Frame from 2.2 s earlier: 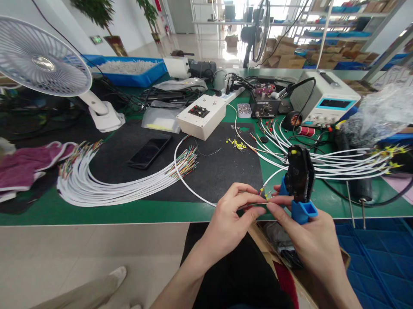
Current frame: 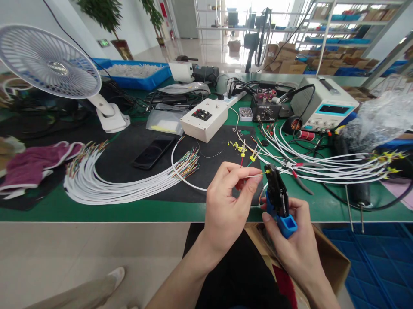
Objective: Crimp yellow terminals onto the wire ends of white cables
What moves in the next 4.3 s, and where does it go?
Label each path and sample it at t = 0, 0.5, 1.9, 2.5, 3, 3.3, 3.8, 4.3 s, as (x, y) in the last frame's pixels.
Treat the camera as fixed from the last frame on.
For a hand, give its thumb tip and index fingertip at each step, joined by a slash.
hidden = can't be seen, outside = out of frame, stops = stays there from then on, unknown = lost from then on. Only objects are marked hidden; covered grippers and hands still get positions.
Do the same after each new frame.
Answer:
blue-handled crimping tool: (281, 209) (264, 216) (259, 219) (258, 220) (258, 220) (258, 219) (270, 214) (292, 229)
white cable: (187, 183) (185, 182) (185, 181) (183, 183) (182, 183) (181, 183) (181, 183) (179, 189)
left hand: (257, 179)/(261, 173) (242, 185)/(245, 183) (238, 190)/(244, 188) (235, 189)/(241, 192) (234, 190)/(240, 191) (234, 192)/(239, 192) (248, 193)/(255, 191) (259, 199)/(267, 189)
right hand: (265, 213)/(277, 201) (259, 225)/(261, 197) (256, 228)/(257, 200) (255, 228)/(256, 201) (256, 230)/(256, 202) (255, 228)/(255, 203) (258, 213)/(258, 208) (267, 227)/(271, 200)

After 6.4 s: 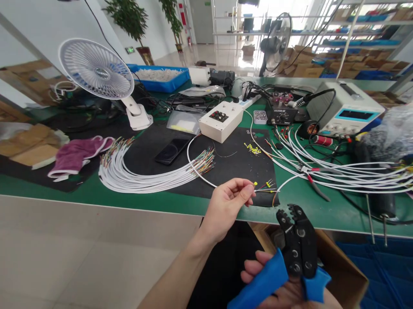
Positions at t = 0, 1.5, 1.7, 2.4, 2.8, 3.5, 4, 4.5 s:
blue-handled crimping tool: hidden hidden (294, 258) (303, 227) (312, 202) (308, 199) (308, 200) (303, 203)
white cable: (204, 179) (215, 186) (214, 184) (209, 181) (208, 181) (217, 178) stops
small yellow terminal: (255, 184) hidden (283, 209) (299, 178) (307, 165) (299, 163) (298, 166) (291, 168)
left hand: (255, 186)/(255, 187) (282, 208)/(282, 209) (279, 205)/(279, 204) (260, 192)/(260, 191) (268, 190)/(270, 190) (285, 169)/(287, 165) (284, 170)/(290, 165) (287, 173)/(291, 168)

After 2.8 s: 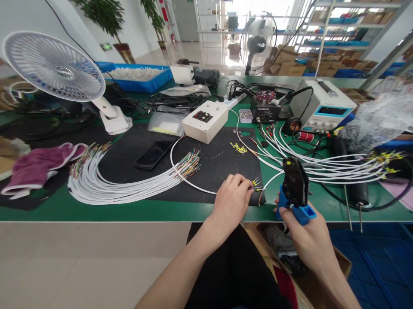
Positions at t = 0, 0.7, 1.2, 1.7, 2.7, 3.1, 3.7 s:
blue-handled crimping tool: (295, 199) (291, 196) (291, 197) (286, 200) (269, 213) (267, 213) (264, 215)
small yellow terminal: (288, 162) (281, 161) (281, 164) (274, 167) (254, 178) (251, 179) (245, 183)
left hand: (253, 189)/(255, 190) (265, 169)/(267, 165) (264, 170)/(269, 165) (266, 172)/(270, 167) (254, 182)/(259, 180) (252, 182)/(255, 184) (248, 184)/(250, 188)
right hand: (282, 205)/(279, 203) (279, 209)/(277, 202) (280, 210)/(276, 202) (277, 214)/(274, 201) (265, 222)/(268, 199) stops

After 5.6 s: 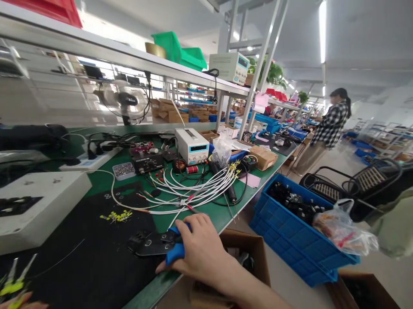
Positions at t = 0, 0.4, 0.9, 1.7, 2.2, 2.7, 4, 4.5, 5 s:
blue-handled crimping tool: (166, 246) (167, 250) (175, 250) stops
white cable: hidden hidden outside (210, 194) (193, 200) stops
red-handled wire cutters: (190, 205) (190, 205) (190, 205) (190, 205) (190, 205) (190, 205) (190, 205) (191, 207) (198, 192)
right hand: (157, 269)/(176, 225) (150, 292)/(165, 242) (119, 307)/outside (222, 168)/(224, 167) (176, 202)/(175, 200) (129, 221)/(133, 220) (202, 238)/(204, 231) (190, 213)/(196, 213) (195, 195)/(198, 195)

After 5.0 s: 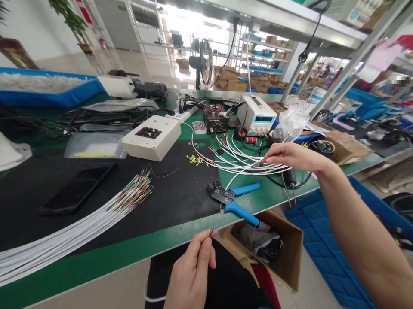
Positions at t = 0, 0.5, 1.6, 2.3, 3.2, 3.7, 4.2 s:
white cable: (148, 299) (149, 299) (182, 285) (188, 284) stops
red-handled wire cutters: (267, 160) (309, 178) (289, 253) (293, 254) (293, 260) (294, 265) (293, 264)
left hand: (211, 239)/(216, 236) (225, 240)/(232, 252) (271, 241)/(276, 257) (277, 242)/(281, 261) (275, 246)/(279, 265) stops
right hand: (266, 160)/(265, 162) (319, 183)/(299, 178) (292, 263)/(291, 278) (295, 263)/(303, 284) (291, 269)/(298, 286) (290, 275)/(298, 289) (289, 274)/(294, 287)

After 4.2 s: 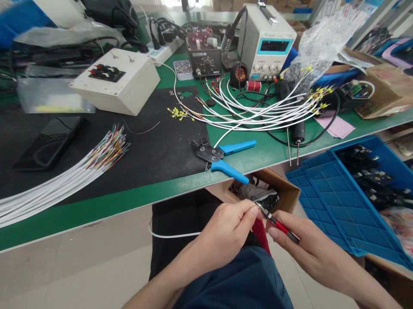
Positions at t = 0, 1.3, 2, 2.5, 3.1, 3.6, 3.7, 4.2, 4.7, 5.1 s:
white cable: (161, 236) (167, 232) hidden hidden outside stops
red-handled wire cutters: (277, 224) (284, 213) (270, 141) (234, 128) stops
left hand: (258, 209)/(260, 228) (274, 203)/(275, 215) unknown
right hand: (270, 232)/(274, 241) (278, 215)/(285, 226) (263, 151)/(270, 148) (229, 145)/(235, 130) (217, 179)/(217, 152) (221, 181)/(220, 155) stops

